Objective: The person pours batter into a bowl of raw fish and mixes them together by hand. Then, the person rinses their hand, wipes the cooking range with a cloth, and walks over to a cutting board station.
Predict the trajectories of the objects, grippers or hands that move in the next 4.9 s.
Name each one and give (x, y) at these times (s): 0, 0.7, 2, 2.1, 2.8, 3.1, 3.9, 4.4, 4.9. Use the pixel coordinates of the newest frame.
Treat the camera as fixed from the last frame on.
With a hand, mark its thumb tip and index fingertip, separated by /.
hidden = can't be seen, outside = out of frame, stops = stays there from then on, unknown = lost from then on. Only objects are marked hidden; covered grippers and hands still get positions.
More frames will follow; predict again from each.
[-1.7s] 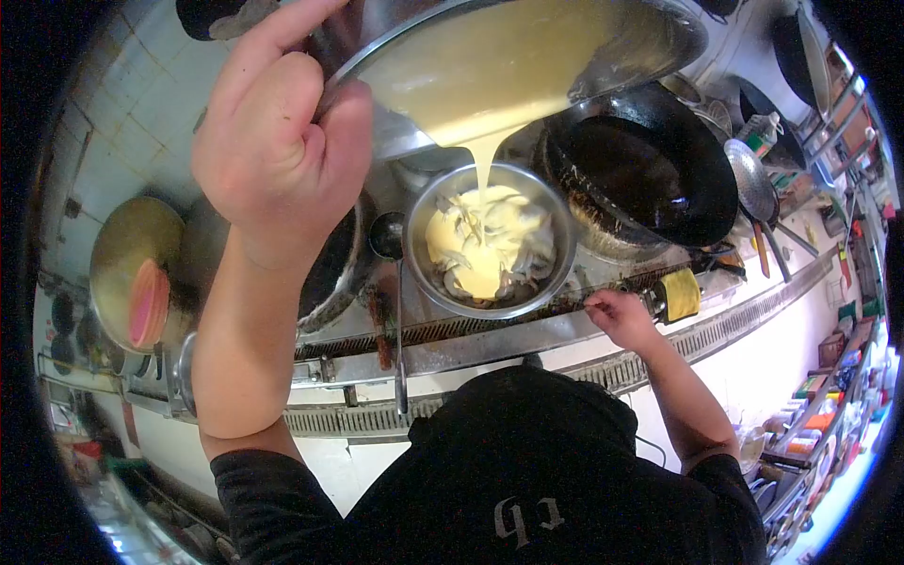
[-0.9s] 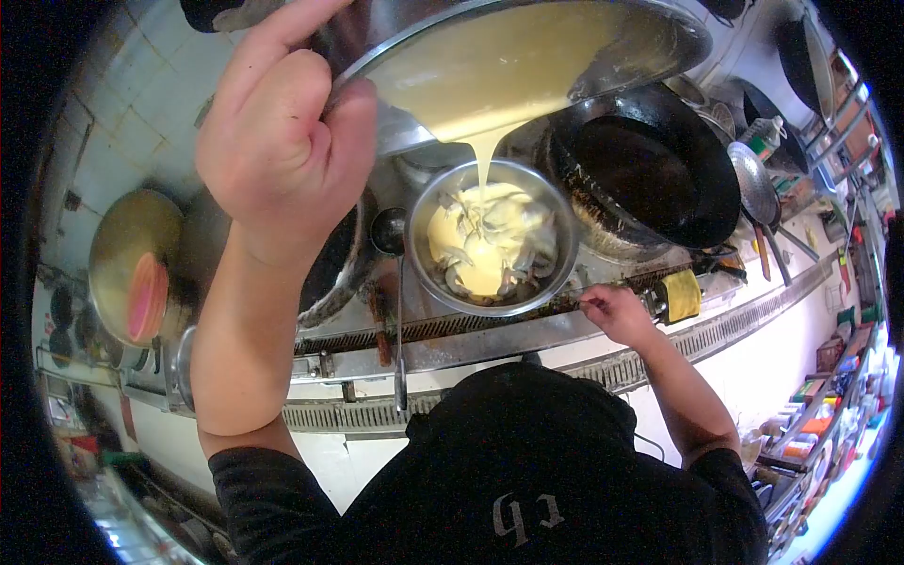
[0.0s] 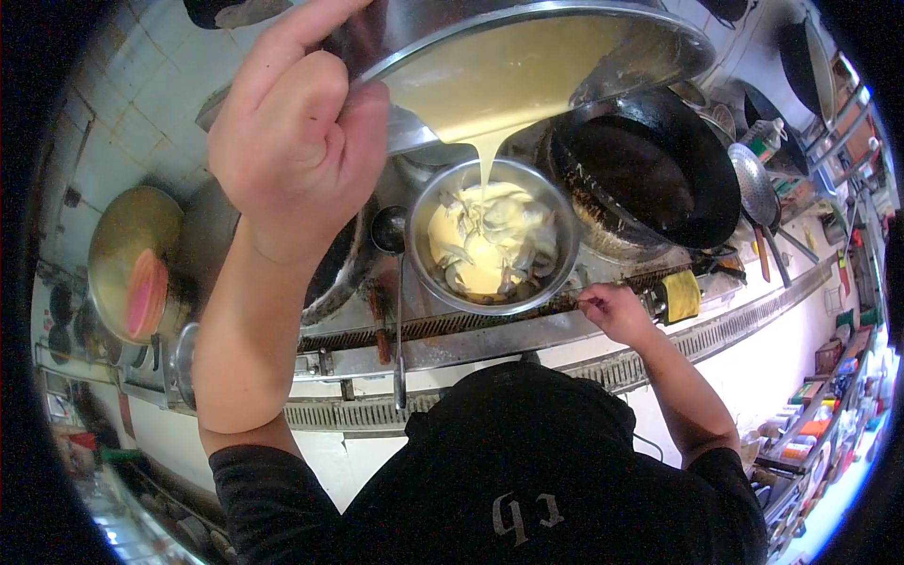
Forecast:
steel batter bowl: (516, 59) (507, 61) (509, 96) (510, 88) (465, 82) (470, 86) (458, 120) (475, 129) (491, 130)
left hand: (345, 45)/(315, 95) (373, 71)/(347, 79) (402, 141)/(381, 165) (404, 140)/(383, 163) (392, 132)/(375, 143) (396, 135)/(381, 146) (344, 149)/(344, 129) (348, 154)/(340, 172) (383, 168)/(373, 183)
right hand: (589, 307)/(589, 300) (588, 303)/(587, 296) (492, 131)/(485, 125) (480, 138)/(466, 138) (493, 182)/(499, 193) (500, 171)/(506, 186) (478, 33)/(462, 26) (416, 113)/(409, 103) (448, 104)/(443, 98)

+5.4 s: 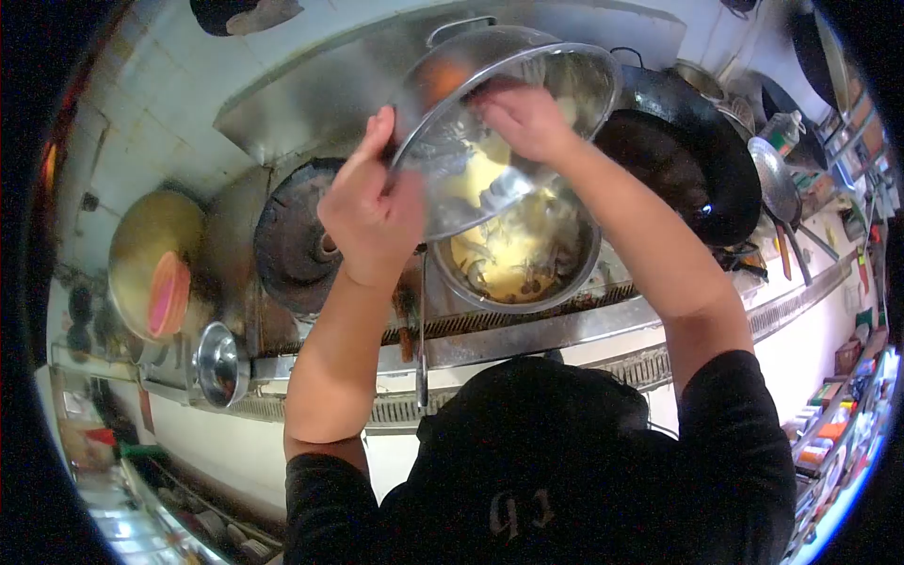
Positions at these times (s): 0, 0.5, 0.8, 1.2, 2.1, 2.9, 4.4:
steel batter bowl: (494, 124) (498, 121) (496, 114) (534, 103) (490, 104) (508, 129) (371, 241)
left hand: (393, 166)/(385, 182) (399, 167)/(389, 187) (394, 165)/(383, 187) (445, 165)/(426, 187) (392, 150)/(385, 175) (426, 187)/(414, 213) (324, 310)/(321, 304)
right hand: (485, 114)/(483, 108) (528, 103)/(525, 100) (515, 126)/(504, 121) (490, 151)/(475, 143) (512, 182)/(517, 186) (518, 127)/(509, 125) (521, 268)/(520, 257)

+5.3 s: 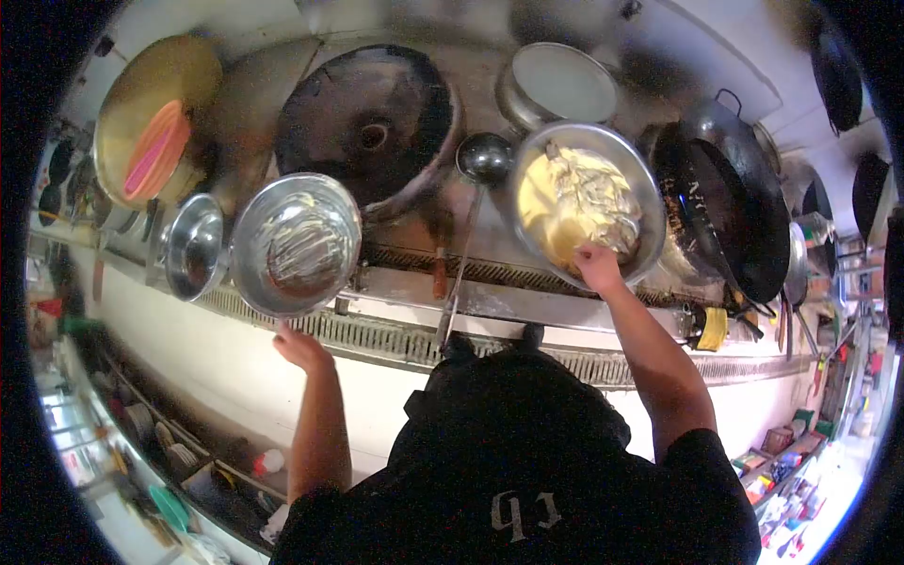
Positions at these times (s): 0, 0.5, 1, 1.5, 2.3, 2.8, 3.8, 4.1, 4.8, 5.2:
large steel bowl of raw fish: (586, 205) (589, 206) (574, 285) (559, 316) (555, 316) (570, 316) (568, 310) (567, 308) (580, 310) (577, 308)
left hand: (289, 323)/(294, 322) (541, 248)/(526, 245) (516, 348)/(512, 340) (496, 376)/(493, 368) (486, 360)/(476, 351) (506, 353)/(501, 332) (505, 343)/(494, 323) (507, 350)/(497, 330) (523, 350)/(516, 329) (516, 346)/(510, 329)
right hand: (578, 256)/(580, 252) (572, 269)/(574, 267) (597, 275)/(602, 256) (590, 297)/(599, 276) (560, 284)/(573, 270) (575, 307)/(567, 304) (585, 290)/(569, 295) (586, 316)/(572, 301) (587, 286)/(591, 275) (599, 309)/(597, 307)

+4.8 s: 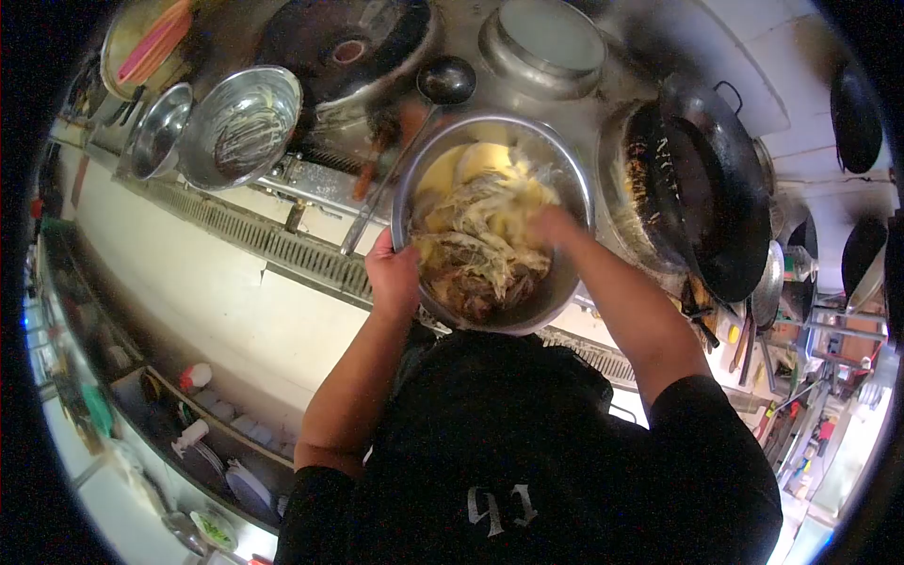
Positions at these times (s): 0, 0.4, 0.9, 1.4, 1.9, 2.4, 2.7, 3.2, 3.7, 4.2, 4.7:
large steel bowl of raw fish: (492, 225) (491, 224) (487, 224) (479, 228) (478, 228) (470, 226) (468, 225) (462, 227) (480, 224) (477, 231) (468, 237)
left hand: (415, 253)/(413, 228) (411, 249)/(409, 229) (407, 253)/(404, 232) (398, 264)/(398, 244) (391, 249)/(387, 236) (365, 249)/(375, 258) (408, 290)/(407, 285) (388, 257)/(387, 253) (410, 247)/(409, 239) (407, 262)/(409, 248) (396, 264)/(397, 255)
right hand: (522, 225)/(532, 219) (525, 243)/(527, 247) (503, 251)/(483, 258) (496, 208)/(474, 208) (491, 166)/(508, 155) (509, 215)/(522, 214) (499, 164)/(505, 158) (495, 192)/(490, 202) (517, 213)/(497, 226) (481, 220)/(455, 226) (462, 177)/(453, 162)

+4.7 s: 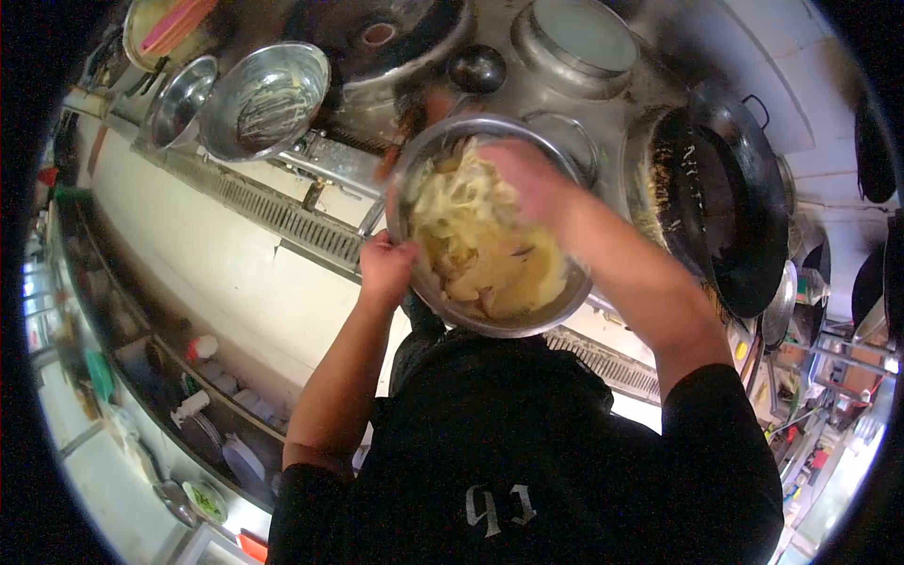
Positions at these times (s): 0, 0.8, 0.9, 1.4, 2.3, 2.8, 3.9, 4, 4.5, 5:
large steel bowl of raw fish: (490, 226) (492, 224) (492, 224) (492, 228) (484, 222) (488, 219) (492, 213) (494, 210) stops
left hand: (415, 248)/(416, 239) (412, 227)/(410, 216) (416, 228)/(413, 221) (415, 242)/(413, 241) (403, 226)/(402, 221) (403, 227)/(402, 226) stops
right hand: (490, 165)/(481, 149) (523, 195)/(504, 213) (512, 203)/(490, 219) (454, 186)/(438, 192) (498, 190)/(511, 190) (460, 226)/(473, 227) (492, 185)/(492, 183) (484, 187)/(481, 185) (474, 232)/(482, 217) (522, 209)/(538, 210)

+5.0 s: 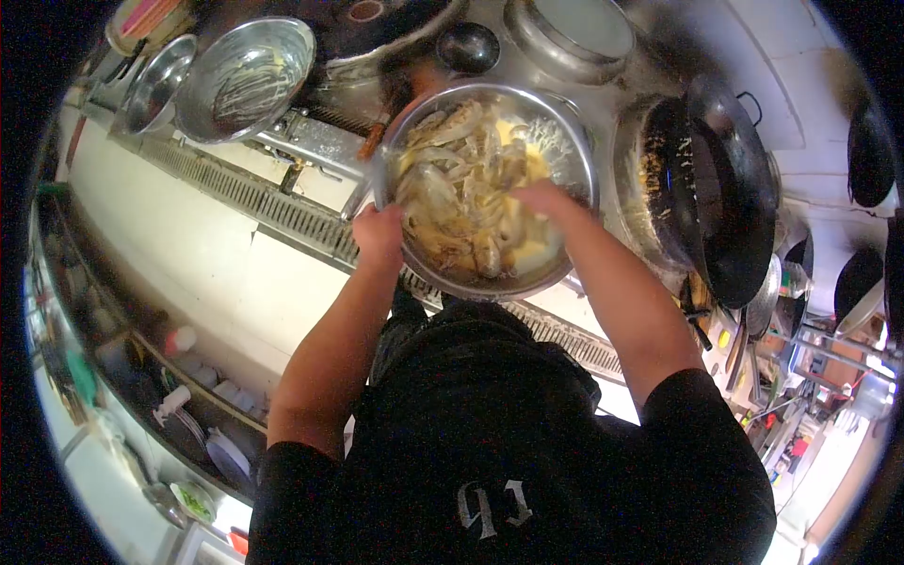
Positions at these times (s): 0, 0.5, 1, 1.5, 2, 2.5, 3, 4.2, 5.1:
right hand: (512, 193)/(527, 195) (476, 228)/(469, 235) (502, 147)/(490, 153) (526, 140)/(529, 138) (499, 223)/(498, 191) (496, 143)/(495, 139) (521, 172)/(522, 160) (507, 227)/(519, 214) (554, 207)/(557, 209)

